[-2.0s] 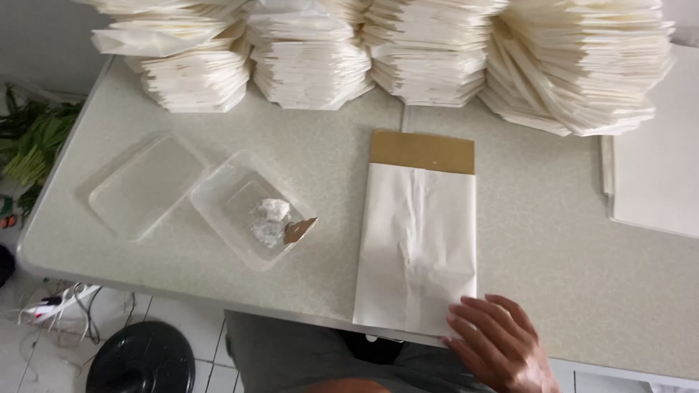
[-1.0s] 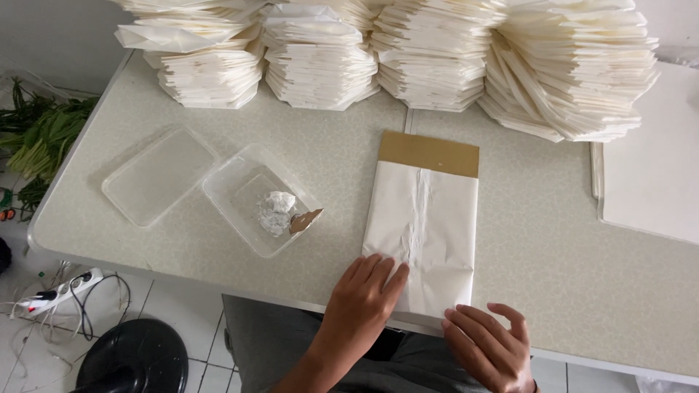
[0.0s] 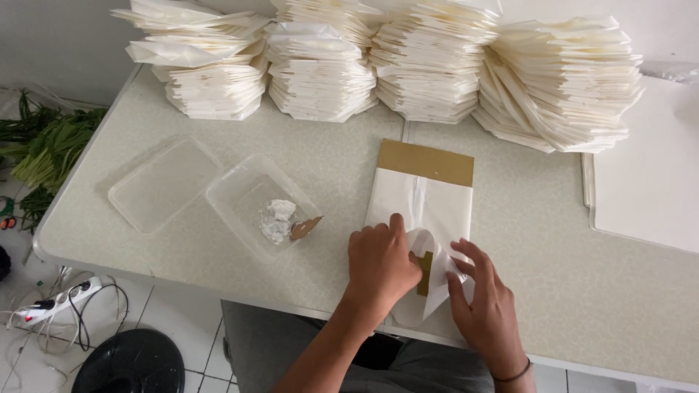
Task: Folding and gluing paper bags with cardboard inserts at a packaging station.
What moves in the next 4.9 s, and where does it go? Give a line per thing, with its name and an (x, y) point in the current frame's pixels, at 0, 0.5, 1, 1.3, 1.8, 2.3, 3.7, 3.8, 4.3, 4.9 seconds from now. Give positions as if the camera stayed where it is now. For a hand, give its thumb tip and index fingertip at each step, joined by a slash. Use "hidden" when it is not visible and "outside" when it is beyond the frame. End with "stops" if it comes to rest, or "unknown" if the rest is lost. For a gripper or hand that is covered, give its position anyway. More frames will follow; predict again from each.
white paper bag: (421, 240) (421, 238) (421, 235) (423, 231) (423, 229) (425, 231) (415, 223) stops
left hand: (399, 255)/(397, 243) (388, 249)/(393, 234) (396, 232)/(386, 233) (400, 229)/(401, 221) (424, 225)/(425, 212) (425, 210)/(428, 200) (403, 253)/(409, 214) stops
right hand: (451, 277)/(460, 245) (446, 264)/(462, 248) (448, 265)/(444, 253) (438, 266)/(438, 245) (434, 265)/(436, 237) (431, 265)/(436, 237) (413, 282)/(427, 233) (411, 278)/(425, 229) (406, 263)/(414, 211) (406, 256)/(408, 208)

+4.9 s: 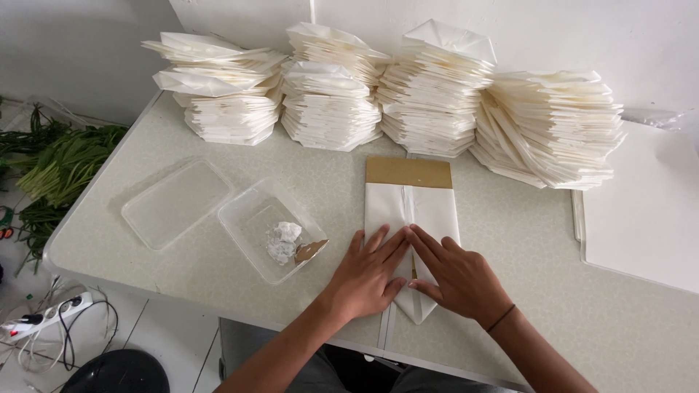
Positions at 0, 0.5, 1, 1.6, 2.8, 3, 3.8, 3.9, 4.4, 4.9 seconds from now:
white paper bag: (413, 247) (413, 244) (413, 243) (411, 244) (413, 244) (415, 243) (417, 257) stops
left hand: (407, 279)/(412, 240) (406, 274)/(407, 237) (404, 269)/(408, 233) (405, 269)/(406, 234) (393, 253)/(397, 234) (398, 243)/(399, 233) (397, 262)/(401, 258) (395, 263)/(401, 263) (389, 268)/(388, 276) (389, 273)/(406, 267)
right hand: (406, 281)/(409, 234) (430, 293)/(428, 253) (406, 347)/(424, 284) (396, 339)/(394, 295) (443, 281)/(449, 247) (428, 256)/(433, 223) (433, 266)/(427, 267) (433, 267)/(429, 268) (433, 278)/(417, 270) (437, 292)/(422, 276)

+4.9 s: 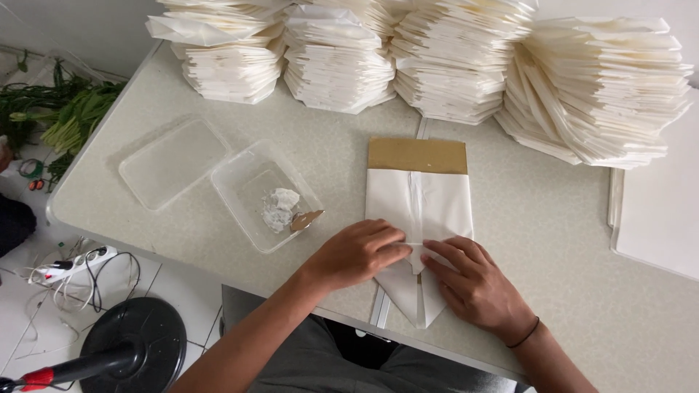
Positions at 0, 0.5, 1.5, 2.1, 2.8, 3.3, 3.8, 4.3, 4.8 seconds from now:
white paper bag: (419, 240) (421, 229) (422, 223) stops
gold-brown cardboard insert: (417, 156) (427, 152) (432, 146) (430, 145) (425, 143) stops
left hand: (389, 251)/(407, 247) (384, 235)/(395, 230) (393, 235)/(402, 226) (395, 232)/(398, 224) (391, 233)/(393, 230) (383, 243)/(395, 246) (377, 268)/(399, 243) (383, 273)/(400, 242) (386, 277)/(397, 256)
right hand: (439, 275)/(424, 258) (427, 276)/(417, 247) (418, 247)/(414, 237) (440, 249)/(424, 241) (443, 266)/(430, 251) (427, 291)/(434, 250) (435, 289)/(424, 285) (431, 287)/(426, 282) (437, 296)/(430, 277)

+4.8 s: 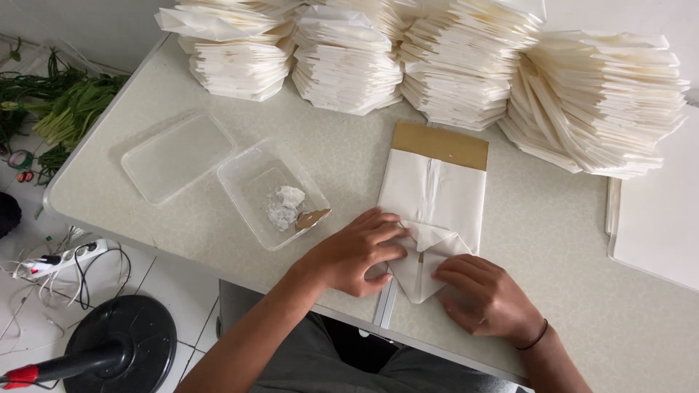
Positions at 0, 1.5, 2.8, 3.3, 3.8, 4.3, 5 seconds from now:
white paper bag: (430, 222) (429, 211) (430, 210) (434, 211) (433, 210) (431, 207) (429, 206)
left hand: (391, 278)/(402, 257) (419, 251)/(415, 246) (420, 254)/(415, 241) (419, 254)/(422, 237) (416, 251)/(422, 244) (402, 245)/(422, 235) (396, 244)/(422, 235)
right hand: (442, 298)/(435, 279) (432, 254)/(431, 253) (433, 252)/(435, 253) (434, 247)/(438, 247) (442, 243)/(447, 237) (432, 301)/(433, 266) (458, 292)/(452, 270)

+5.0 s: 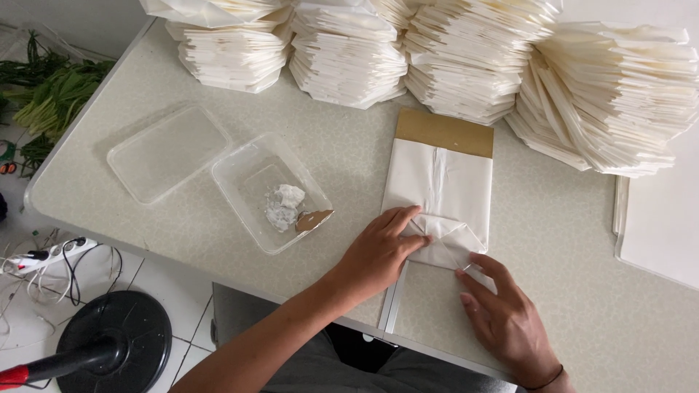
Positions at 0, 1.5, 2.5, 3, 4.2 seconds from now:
left hand: (401, 245)/(428, 236) (414, 250)/(419, 221) (423, 293)/(431, 246) (421, 293)/(427, 244) (395, 310)/(409, 277)
right hand: (466, 297)/(460, 273) (435, 245)/(441, 210) (423, 302)/(441, 251) (417, 308)/(440, 249) (461, 273)/(487, 239)

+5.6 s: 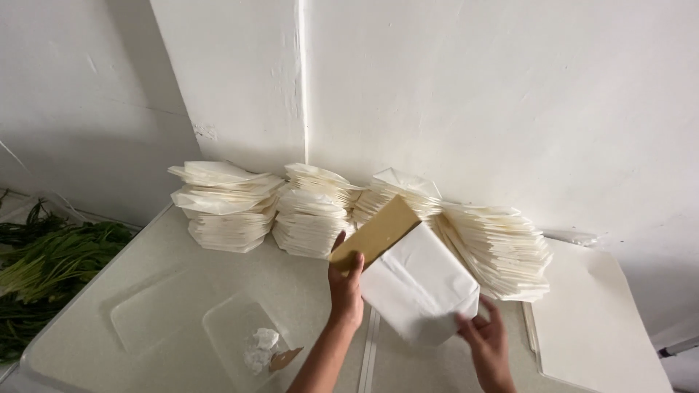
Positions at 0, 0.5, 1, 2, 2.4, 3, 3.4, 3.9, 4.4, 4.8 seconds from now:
white paper bag: (419, 284) (418, 288) (414, 291) (574, 313) (532, 236) (429, 152) (398, 185) (386, 195) (396, 187) (396, 187)
gold-brown cardboard insert: (377, 236) (368, 248) (365, 253) (399, 320) (395, 346) (397, 342) (398, 332) (398, 327) (397, 329) (398, 345)
left hand: (362, 254)/(344, 233) (360, 262)/(342, 248) (355, 263)/(343, 252) (360, 269)/(344, 257) (377, 282)/(361, 255) (380, 282)/(368, 258) stops
right hand: (461, 317)/(474, 297) (459, 321)/(474, 299) (454, 325)/(468, 302) (611, 363)/(625, 334) (589, 301)/(595, 268) (463, 171)/(460, 164) (420, 191)/(415, 185) (394, 190)/(396, 180) (413, 212)/(414, 211) (486, 358)/(487, 350)

